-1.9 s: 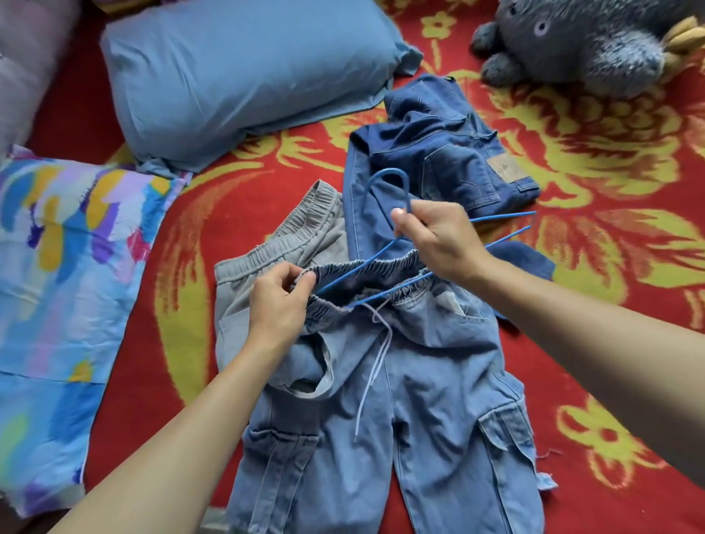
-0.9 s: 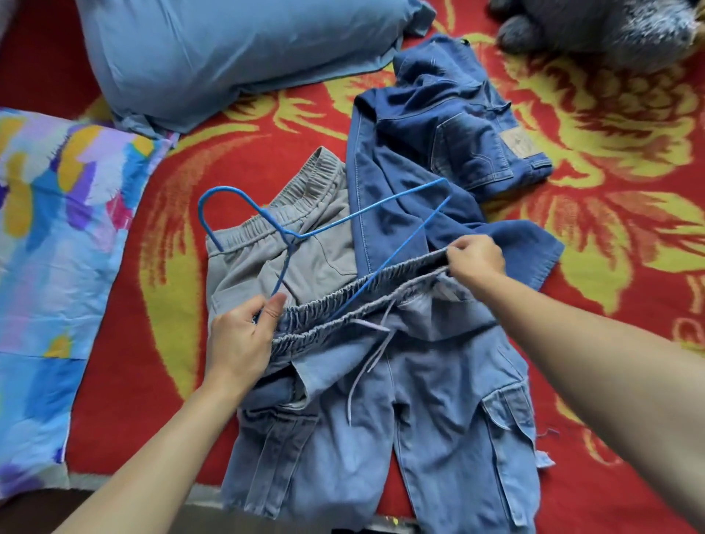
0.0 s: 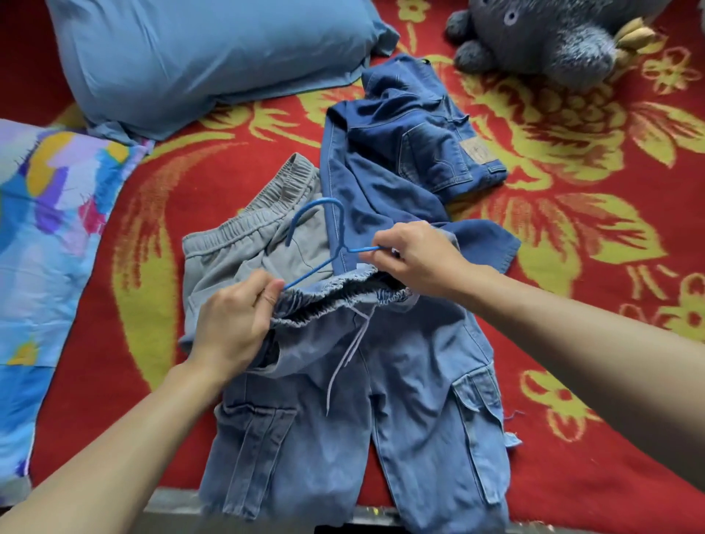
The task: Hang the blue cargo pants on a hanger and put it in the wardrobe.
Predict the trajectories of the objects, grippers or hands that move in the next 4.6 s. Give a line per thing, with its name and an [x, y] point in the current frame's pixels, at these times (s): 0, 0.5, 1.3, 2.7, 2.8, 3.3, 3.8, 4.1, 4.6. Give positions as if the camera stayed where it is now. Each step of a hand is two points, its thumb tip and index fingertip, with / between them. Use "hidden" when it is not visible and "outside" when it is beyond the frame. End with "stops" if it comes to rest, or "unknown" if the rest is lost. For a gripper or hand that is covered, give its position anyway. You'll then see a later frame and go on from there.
blue cargo pants: [363, 380] [361, 369] outside hidden hidden hidden hidden hidden hidden
blue hanger: [344, 262] [344, 223] hidden hidden hidden hidden hidden hidden hidden
left hand: [278, 280]/[269, 294] [234, 253]/[235, 248] unknown
right hand: [363, 255]/[388, 262] [378, 226]/[390, 243] unknown

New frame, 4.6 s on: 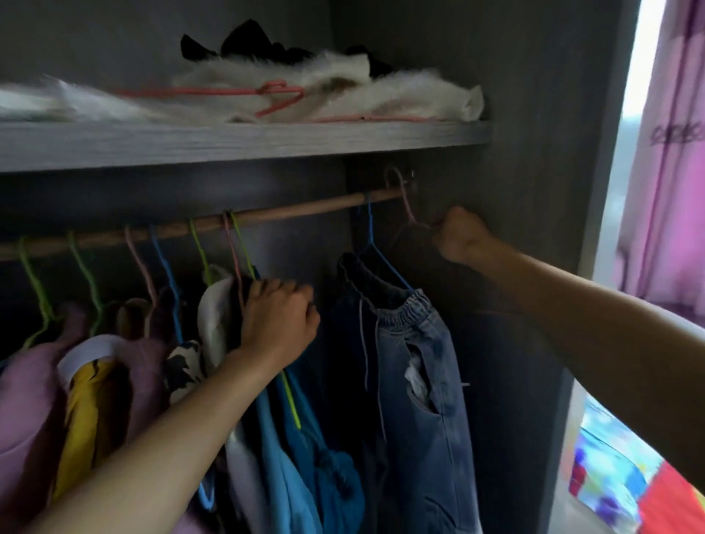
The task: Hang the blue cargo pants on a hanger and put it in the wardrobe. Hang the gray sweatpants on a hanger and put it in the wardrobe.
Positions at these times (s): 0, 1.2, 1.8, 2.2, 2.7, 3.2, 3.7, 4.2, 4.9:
pink hanger: [430, 242] hidden hidden outside outside outside outside stops
left hand: [309, 310]/[302, 313] outside outside outside outside outside outside outside outside

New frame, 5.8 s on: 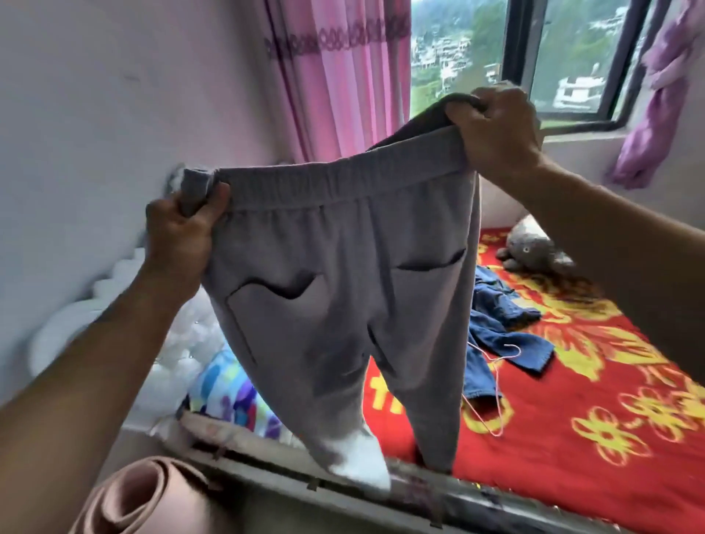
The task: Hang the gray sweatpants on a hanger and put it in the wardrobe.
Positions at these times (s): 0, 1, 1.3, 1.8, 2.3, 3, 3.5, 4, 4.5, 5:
gray sweatpants: [358, 297] [437, 345] [442, 370] [438, 388] [438, 395] [437, 388] [438, 380] [436, 388] [435, 380] [434, 388]
pink hanger: [485, 374] [485, 374] [485, 374] [479, 366] [440, 330] [458, 345] [431, 365] [429, 343] [428, 335] [430, 334]
left hand: [226, 180]/[218, 204] [369, 296]/[372, 290] [380, 338]/[384, 332] [398, 373]/[390, 365] [376, 377]/[381, 373] [375, 341]/[373, 348] [399, 335]/[393, 344] [398, 336]/[404, 328] [402, 332]/[408, 326] [404, 337]/[412, 330]
right hand: [451, 96]/[451, 118] [474, 287]/[480, 293] [475, 350]/[474, 351] [480, 348]/[488, 361] [430, 307]/[430, 311] [445, 314]/[446, 320] [420, 335]/[429, 342] [426, 385]/[433, 382] [424, 362]/[432, 369] [431, 385]/[438, 385]

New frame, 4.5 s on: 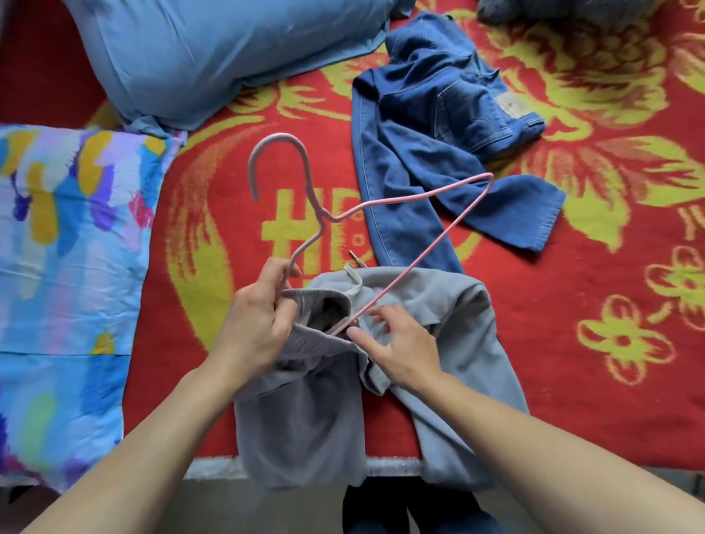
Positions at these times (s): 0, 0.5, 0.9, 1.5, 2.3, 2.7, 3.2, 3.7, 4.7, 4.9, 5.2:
gray sweatpants: [380, 369] [378, 368] [389, 367] [387, 358] [352, 405] hidden hidden hidden hidden hidden hidden
pink hanger: [352, 248] [355, 251] [362, 306] [356, 294] outside hidden hidden hidden hidden hidden hidden
left hand: [285, 300]/[299, 279] [293, 313]/[310, 299] [294, 340]/[299, 338] [284, 335]/[293, 334] outside/[34, 154] unknown
right hand: [352, 332]/[368, 323] [368, 346]/[379, 333] [469, 304]/[464, 314] [413, 298]/[408, 257] [436, 16]/[492, 117] unknown

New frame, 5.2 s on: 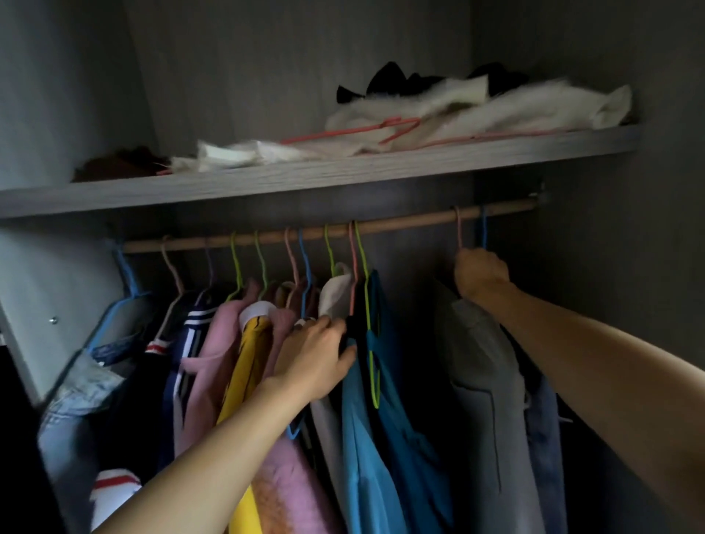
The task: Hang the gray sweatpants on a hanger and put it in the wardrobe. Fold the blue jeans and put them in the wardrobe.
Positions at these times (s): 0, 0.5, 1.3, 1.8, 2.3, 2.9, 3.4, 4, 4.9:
gray sweatpants: [487, 413] [439, 477] hidden hidden hidden hidden hidden hidden hidden
pink hanger: [463, 264] [448, 279] hidden hidden hidden hidden hidden hidden hidden
left hand: [358, 340]/[349, 326] [391, 358]/[389, 343] unknown
right hand: [466, 265]/[467, 266] [499, 305]/[502, 306] unknown

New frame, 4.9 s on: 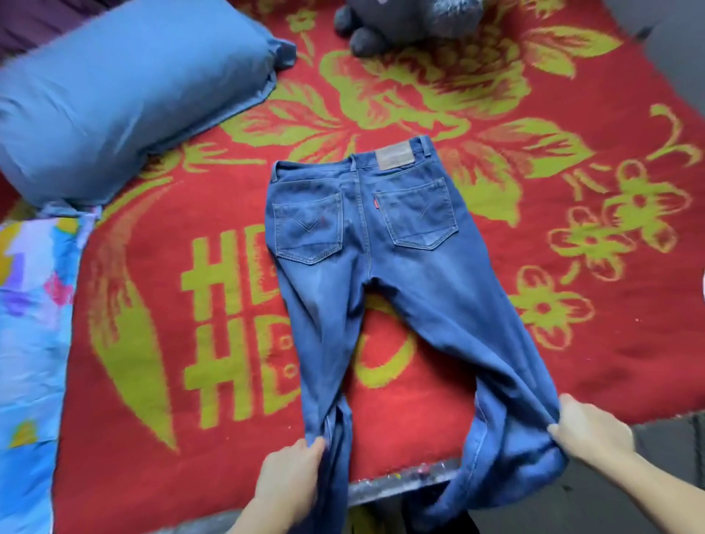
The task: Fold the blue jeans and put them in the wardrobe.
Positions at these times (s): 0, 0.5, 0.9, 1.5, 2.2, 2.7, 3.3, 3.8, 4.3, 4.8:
blue jeans: [380, 281] [379, 274] [380, 244] [381, 228] [358, 271] [377, 299] [399, 275] [446, 277] [429, 269] [441, 253]
left hand: [316, 490]/[319, 452] [280, 236]/[265, 241] [285, 176]/[274, 183] [305, 318]/[295, 325] [349, 390]/[336, 388] [325, 379]/[317, 387] [315, 457]/[297, 441] [437, 382]/[437, 359] [431, 248]/[431, 236] [474, 199]/[480, 201]
right hand: [551, 425]/[567, 416] [445, 205]/[465, 196] [454, 152]/[469, 150] [362, 307]/[373, 316] [387, 423]/[392, 436] [417, 446]/[414, 465] [542, 425]/[562, 411] [583, 463]/[599, 468] [515, 316]/[547, 309] [507, 320]/[533, 323]

